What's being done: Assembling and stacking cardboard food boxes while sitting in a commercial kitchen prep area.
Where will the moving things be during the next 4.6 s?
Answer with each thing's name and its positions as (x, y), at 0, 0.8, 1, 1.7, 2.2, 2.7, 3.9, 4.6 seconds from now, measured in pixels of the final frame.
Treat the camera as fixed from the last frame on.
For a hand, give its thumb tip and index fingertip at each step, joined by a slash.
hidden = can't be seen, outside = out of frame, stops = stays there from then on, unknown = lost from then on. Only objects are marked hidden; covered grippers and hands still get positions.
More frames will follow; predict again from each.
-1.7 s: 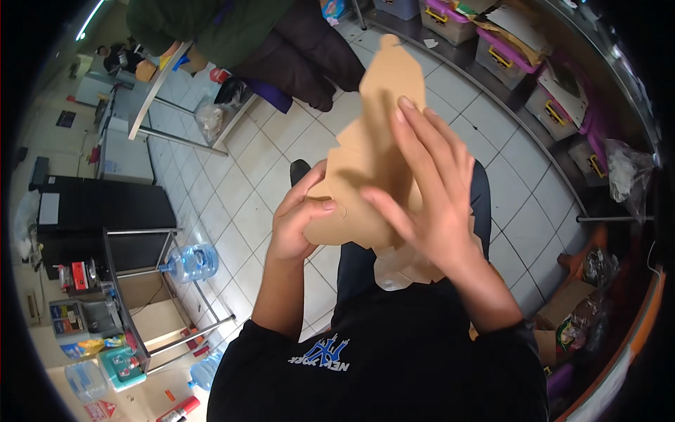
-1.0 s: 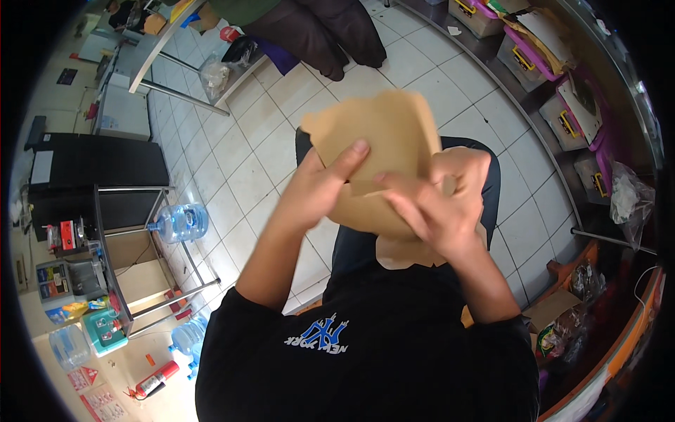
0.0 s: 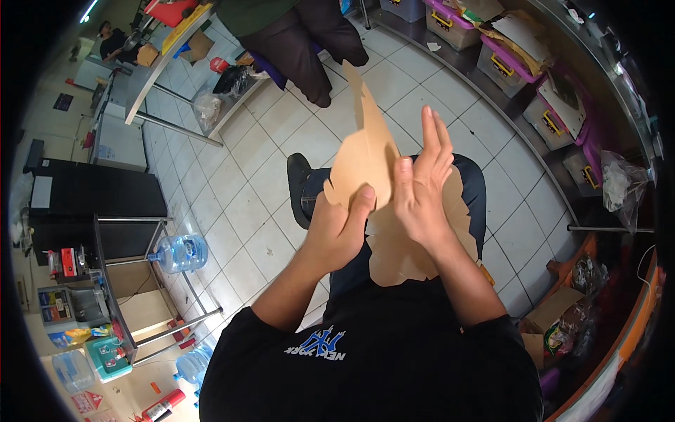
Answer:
brown cardboard food box: (364, 158) (369, 196) (382, 194) (375, 198) (381, 199) (380, 184) (384, 173) (382, 185)
left hand: (366, 184)/(373, 181) (355, 195)/(371, 185) (372, 193)/(386, 183) (375, 198)/(386, 177) (377, 196)/(390, 177) (392, 197)/(400, 185) (387, 198)/(400, 196) (376, 199)/(389, 174)
right hand: (389, 156)/(430, 111) (393, 166)/(386, 155) (407, 164)/(398, 151) (409, 189)/(400, 174) (382, 231)/(392, 171) (396, 191)/(400, 142) (378, 223)/(403, 139) (386, 202)/(394, 143)

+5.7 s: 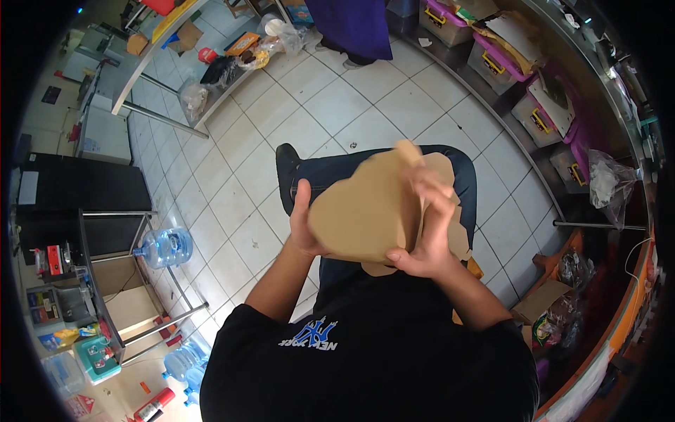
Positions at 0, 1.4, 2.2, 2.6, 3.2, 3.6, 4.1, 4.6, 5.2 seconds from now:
brown cardboard food box: (367, 209) (371, 194) (359, 157) (368, 162) (376, 196) (364, 202) (363, 202) (362, 207) (360, 208)
left hand: (288, 178)/(355, 179) (346, 164)/(377, 169) (368, 164)/(375, 171) (382, 173)/(376, 166) (364, 198)/(374, 187) (355, 190)/(364, 184) (336, 213)/(348, 194) (330, 215)/(363, 186) (333, 189)/(365, 185)
right hand: (389, 243)/(412, 185) (377, 208)/(375, 196) (387, 167)/(396, 181) (393, 162)/(411, 130) (388, 172)/(386, 156) (394, 167)/(381, 163) (394, 185)/(392, 159) (380, 194)/(381, 163) (388, 184)/(382, 172)

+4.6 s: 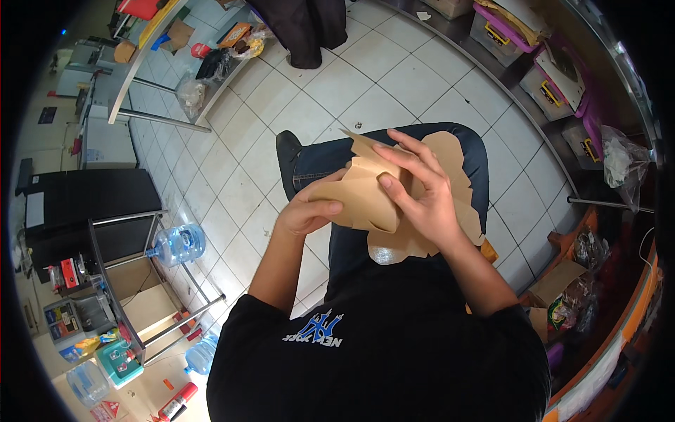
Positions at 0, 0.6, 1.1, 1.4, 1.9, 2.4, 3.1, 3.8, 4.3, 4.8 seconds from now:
brown cardboard food box: (364, 194) (363, 195) (372, 197) (375, 203) (379, 208) (359, 212) (273, 338) hidden hidden hidden
brown cardboard food box: (432, 211) (432, 211) (432, 211) (432, 211) (432, 211) (432, 211) (432, 211) (432, 211) (432, 211) (421, 204)
left hand: (330, 205)/(365, 170) (332, 177)/(367, 169) (369, 171)/(377, 172) (380, 181)/(385, 176) (381, 184)/(385, 174) (360, 191)/(357, 183) (284, 320)/(278, 322) (294, 325)/(290, 328) (286, 294)/(277, 294) (417, 249)/(425, 203)
right hand: (382, 180)/(381, 146) (390, 167)/(384, 155) (403, 180)/(389, 164) (406, 189)/(382, 175) (406, 190)/(394, 186) (382, 225)/(379, 185) unknown

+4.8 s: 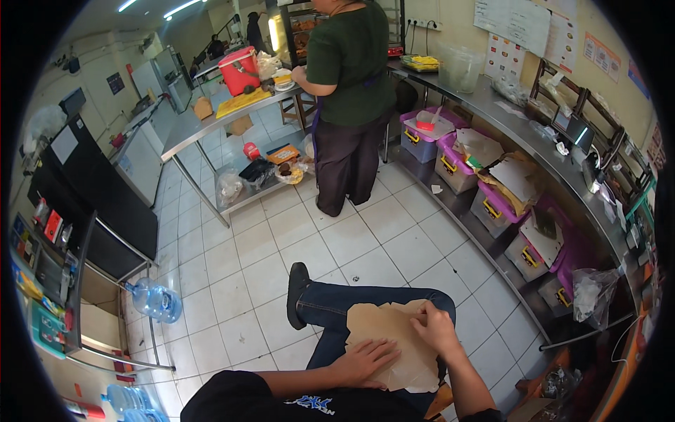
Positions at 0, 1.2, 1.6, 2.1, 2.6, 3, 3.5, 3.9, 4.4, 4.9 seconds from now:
brown cardboard food box: (397, 343) (388, 310) (368, 310) (376, 315) (367, 311) (362, 302) (357, 318) (356, 319) (360, 317) (367, 301)
left hand: (384, 384)/(399, 349) (356, 319)/(375, 298) (322, 295)/(352, 286) (370, 299)/(381, 294) (354, 301)/(355, 286) (347, 290)/(352, 277) (352, 297)/(360, 292) (366, 304)/(375, 295) (375, 307)/(385, 297) (366, 283)/(381, 280)
right hand: (415, 318)/(423, 309) (391, 298)/(418, 261) (370, 300)/(372, 278) (405, 290)/(398, 279) (382, 308)/(384, 286) (366, 316)/(375, 284) (379, 311)/(373, 288) (400, 305)/(383, 293) (409, 305)/(398, 298) (360, 341)/(357, 316)

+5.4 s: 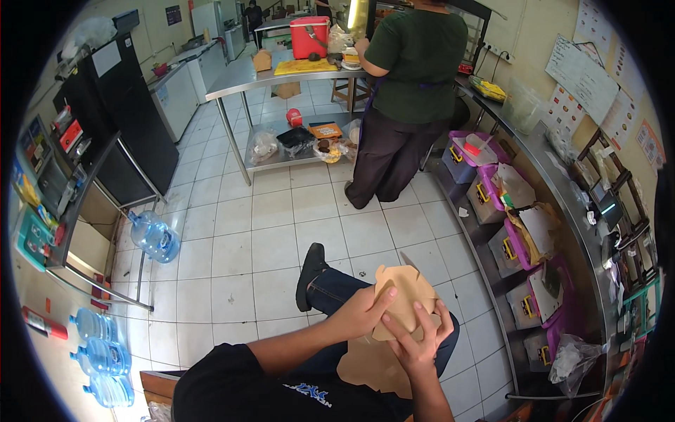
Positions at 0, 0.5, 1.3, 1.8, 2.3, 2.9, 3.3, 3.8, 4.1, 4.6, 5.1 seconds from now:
brown cardboard food box: (406, 299) (410, 290) (397, 299) (402, 299) (399, 308) (387, 282) (359, 324) (364, 312) (360, 322) (363, 319) (363, 314)
left hand: (394, 286)/(398, 296) (396, 296)/(396, 302) (401, 324)/(401, 310) (396, 329)/(408, 312) (376, 327)/(387, 302) (366, 294)/(372, 278) (306, 301)/(382, 311) (349, 276)/(371, 287) (366, 320)/(369, 310) (369, 312)/(372, 307) (355, 294)/(363, 298)
right hand: (387, 330)/(386, 319) (406, 313)/(406, 321) (382, 318)/(425, 285) (378, 327)/(420, 284) (440, 306)/(447, 296) (397, 300)/(414, 278) (363, 320)/(386, 284) (393, 303)/(393, 285) (388, 310)/(389, 295) (386, 317)/(385, 307) (341, 337)/(358, 307)

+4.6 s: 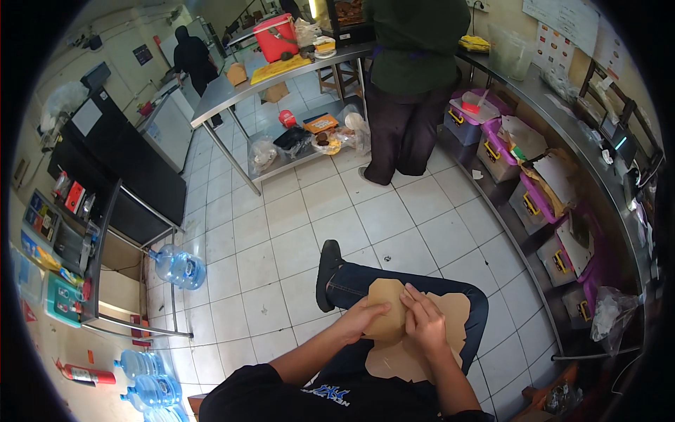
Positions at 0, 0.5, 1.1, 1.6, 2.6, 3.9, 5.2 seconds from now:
brown cardboard food box: (386, 310) (385, 305) (386, 285) (392, 283) (222, 407) hidden hidden
brown cardboard food box: (420, 343) (420, 343) (420, 343) (420, 343) (420, 343) (462, 281) (382, 305)
left hand: (390, 302)/(394, 296) (374, 287)/(383, 289) (375, 284)/(382, 287) (388, 289)/(395, 289) (232, 418)/(228, 414) (416, 299)/(426, 273) (387, 301)/(392, 297)
right hand: (410, 305)/(406, 295) (367, 333)/(377, 300) (387, 310)/(393, 308) (407, 295)/(415, 295) (433, 382)/(421, 353) (437, 284)/(464, 241) (399, 325)/(402, 318)

